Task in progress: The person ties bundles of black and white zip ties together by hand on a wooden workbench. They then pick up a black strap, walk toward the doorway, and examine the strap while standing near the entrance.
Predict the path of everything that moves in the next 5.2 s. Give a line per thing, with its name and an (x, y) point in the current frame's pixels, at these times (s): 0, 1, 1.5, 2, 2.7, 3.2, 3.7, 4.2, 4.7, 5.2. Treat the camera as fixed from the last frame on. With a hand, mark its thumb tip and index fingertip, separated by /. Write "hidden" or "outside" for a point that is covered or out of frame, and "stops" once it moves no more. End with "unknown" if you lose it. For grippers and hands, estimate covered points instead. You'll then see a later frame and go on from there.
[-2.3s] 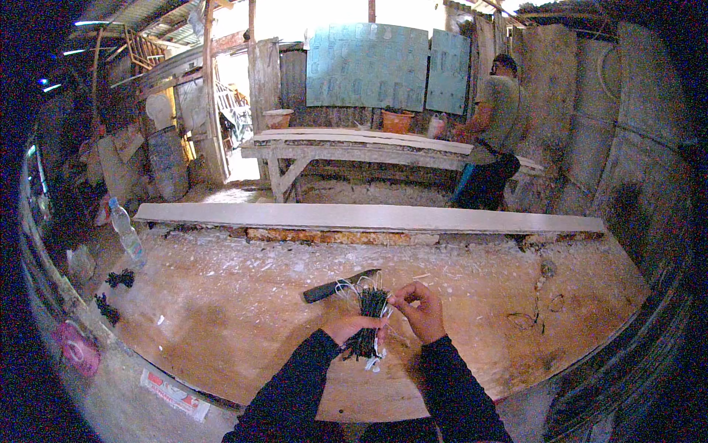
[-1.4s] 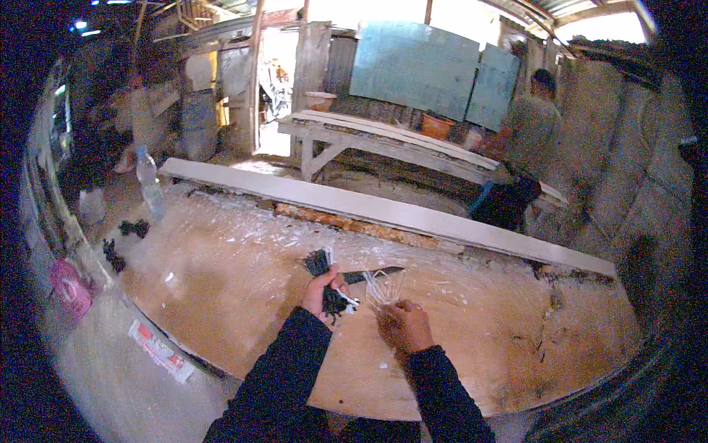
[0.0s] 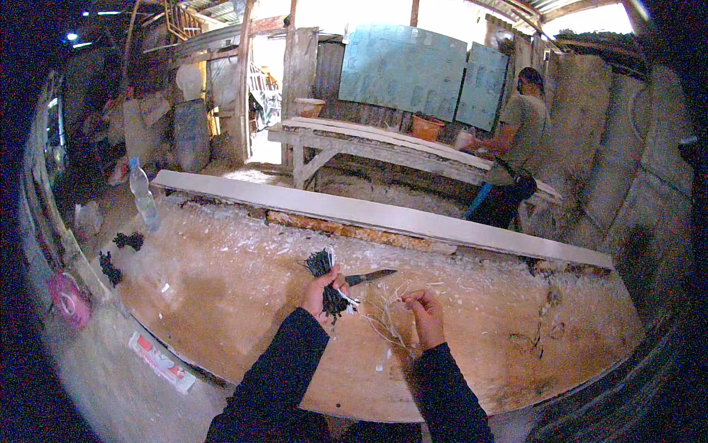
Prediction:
bundle of black and white zip ties: (330, 285) (348, 299) (356, 302) (355, 303) (342, 294) (350, 304) (350, 303) (357, 305) stops
loose white zip ties: (391, 313) (398, 306) (388, 311) (391, 304) (396, 302) (405, 301) stops
left hand: (334, 268)/(334, 277) (360, 288)/(364, 289) (368, 289)/(383, 288) (372, 297)/(380, 294) (349, 280)/(355, 284) (362, 287)/(377, 290) (357, 289)/(369, 290) (369, 297)/(380, 295) (380, 314)/(379, 301) (369, 296)/(372, 304)
right hand: (409, 299)/(408, 300) (417, 300)/(418, 301) (385, 316)/(389, 314) (385, 321)/(383, 317) (390, 318)/(392, 312) (376, 341)/(376, 336) (377, 322)/(376, 317) stops

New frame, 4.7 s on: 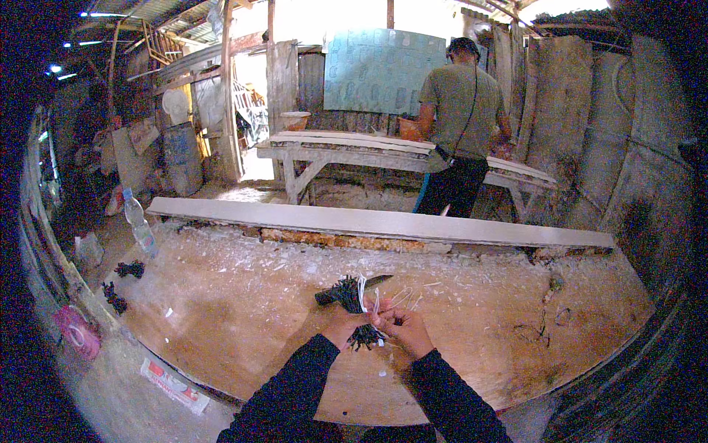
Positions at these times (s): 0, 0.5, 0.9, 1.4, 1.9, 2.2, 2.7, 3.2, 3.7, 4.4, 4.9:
bundle of black and white zip ties: (358, 313) (354, 310) (349, 306) (320, 295) (326, 295) (329, 297) (331, 299) (331, 299) (333, 300) (338, 302) (340, 303)
loose white zip ties: (402, 302) (402, 302) (402, 302) (394, 320) (393, 317) (394, 321) (394, 321) (395, 321) (390, 314) (393, 315) (395, 310)
left hand: (378, 318)/(376, 305) (366, 301)/(370, 308) (359, 294)/(363, 289) (322, 277)/(324, 287) (328, 278)/(331, 289) (333, 281)/(335, 291) (336, 283)/(338, 289) (337, 283)/(339, 290) (339, 284)/(341, 294) (345, 286)/(347, 295) (346, 286)/(350, 296)
right hand: (376, 321)/(376, 322) (375, 323)/(375, 320) (383, 318)/(383, 319) (405, 323)/(413, 318) (395, 335)/(407, 332) (402, 321)/(410, 318) (402, 332)/(408, 327) (408, 321)/(412, 316) (379, 333)/(395, 334) (399, 314)/(401, 312) (399, 309)/(403, 308)

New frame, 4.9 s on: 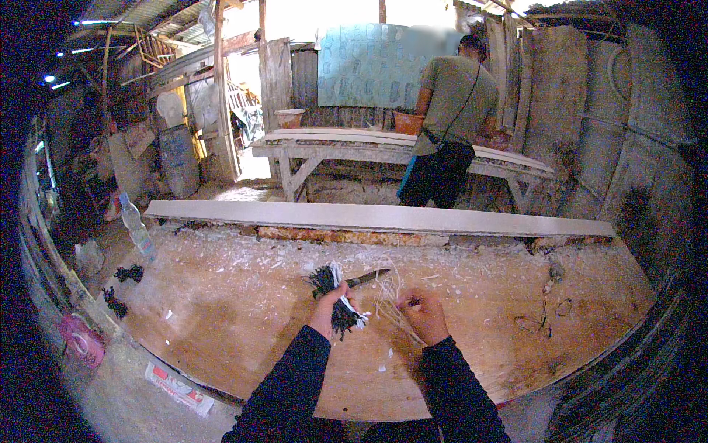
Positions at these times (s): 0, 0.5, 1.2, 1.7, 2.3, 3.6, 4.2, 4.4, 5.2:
bundle of black and white zip ties: (337, 299) (353, 307) (356, 308) (353, 306) (366, 315) (373, 319) (332, 294) (330, 294) (357, 308)
loose white zip ties: (392, 305) (381, 298) (385, 297) (385, 300) (395, 304) (392, 306) (393, 306) (391, 307) (380, 296)
left hand: (342, 282)/(347, 292) (368, 297)/(372, 295) (371, 306)/(373, 299) (361, 295)/(363, 303) (376, 304)/(380, 311) (388, 320)/(387, 316) (339, 284)/(339, 290) (333, 278)/(335, 287) (365, 294)/(380, 295)
right hand: (397, 303)/(401, 302) (381, 314)/(386, 317) (378, 317)/(383, 318) (383, 314)/(384, 313) (406, 297)/(402, 288) (388, 311)/(392, 288) (403, 312)/(407, 308) (404, 329)/(409, 324) (386, 313)/(389, 313)

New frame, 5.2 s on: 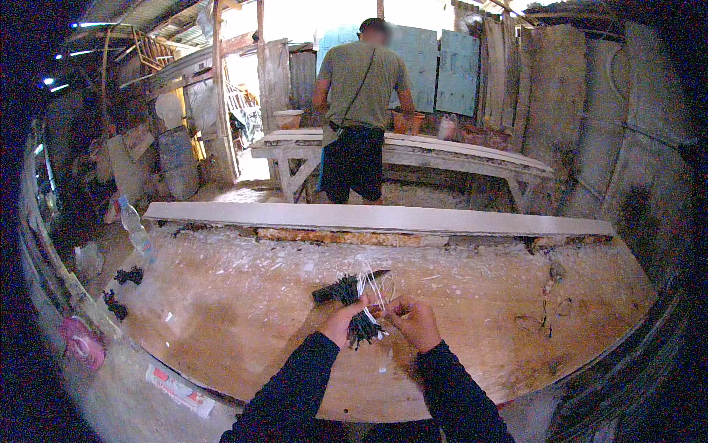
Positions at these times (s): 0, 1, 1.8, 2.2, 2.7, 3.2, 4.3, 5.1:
bundle of black and white zip ties: (357, 309) (334, 295) (347, 304) (353, 306) (342, 299) (337, 297) (352, 306) (359, 315)
left hand: (365, 295)/(380, 296) (338, 282)/(344, 278) (354, 290)/(359, 300) (357, 289)/(375, 292) (345, 285)/(349, 298) (338, 282)/(346, 284) (358, 293)/(369, 297) (357, 294)/(368, 312)
right hand: (386, 314)/(389, 314) (385, 326)/(390, 318) (402, 303)/(404, 299) (381, 317)/(378, 306) (385, 311)/(382, 306) (373, 327)/(378, 314) (381, 319)/(378, 313) (381, 319)/(379, 311)

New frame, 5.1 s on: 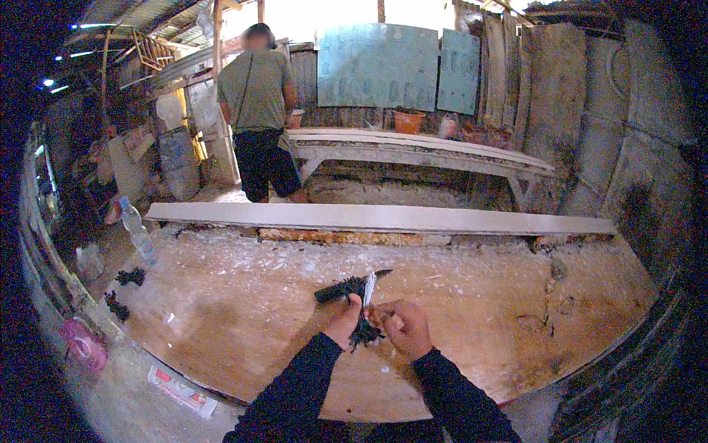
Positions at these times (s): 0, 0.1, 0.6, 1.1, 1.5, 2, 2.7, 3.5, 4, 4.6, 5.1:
bundle of black and white zip ties: (361, 311) (364, 309) (368, 310) (370, 312) (376, 314) (375, 314) (374, 311) (375, 310) (373, 311) (370, 310) (373, 316)
single black zip tie: hidden hidden hidden hidden hidden hidden hidden (391, 293) (411, 280) (391, 298) (386, 314)
left hand: (359, 290)/(370, 308) (353, 288)/(373, 305) (344, 285)/(364, 300) (348, 289)/(369, 304) (366, 303)/(377, 304) (365, 302)/(378, 304) (374, 304)/(385, 304) (377, 301)/(381, 295) (384, 309)/(383, 306) (379, 309)/(381, 309) (383, 317)/(385, 307)
right hand: (383, 316)/(381, 308) (373, 319)/(375, 311) (374, 319)/(378, 313) (371, 321)/(375, 315) (376, 318)/(377, 316) (379, 313)/(382, 313) (378, 314)/(379, 311) (392, 301)/(391, 304) (416, 285)/(415, 289) (396, 301)/(397, 304) (388, 311)/(388, 316)

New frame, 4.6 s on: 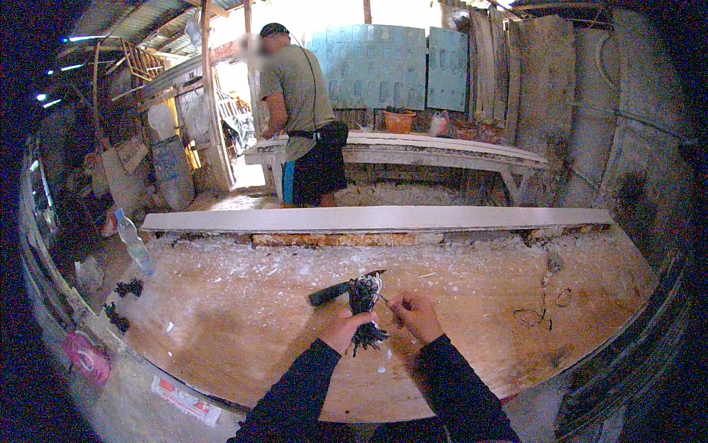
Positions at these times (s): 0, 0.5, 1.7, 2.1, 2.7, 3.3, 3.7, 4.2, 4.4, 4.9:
bundle of black and white zip ties: (365, 315) (368, 320) (366, 331) (366, 329) (372, 328) (373, 324) (373, 324) (376, 318) stops
single black zip tie: (386, 301) (381, 317) hidden hidden hidden (369, 315) (371, 316) (377, 308) stops
left hand: (374, 313)/(376, 313) (378, 321)/(380, 311) (371, 321)/(379, 319) (373, 317)/(377, 315) (376, 317)/(386, 321) (372, 314)/(379, 295) (376, 319)/(367, 279) (366, 309)/(356, 271) stops
right hand: (391, 304)/(392, 307) (383, 314)/(384, 319) (368, 336)/(358, 331) (370, 331)/(360, 326) (370, 329)/(364, 318) (375, 324)/(372, 316) (377, 322)/(377, 315) (387, 315)/(384, 310) (388, 315)/(384, 312) (390, 314)/(391, 311)

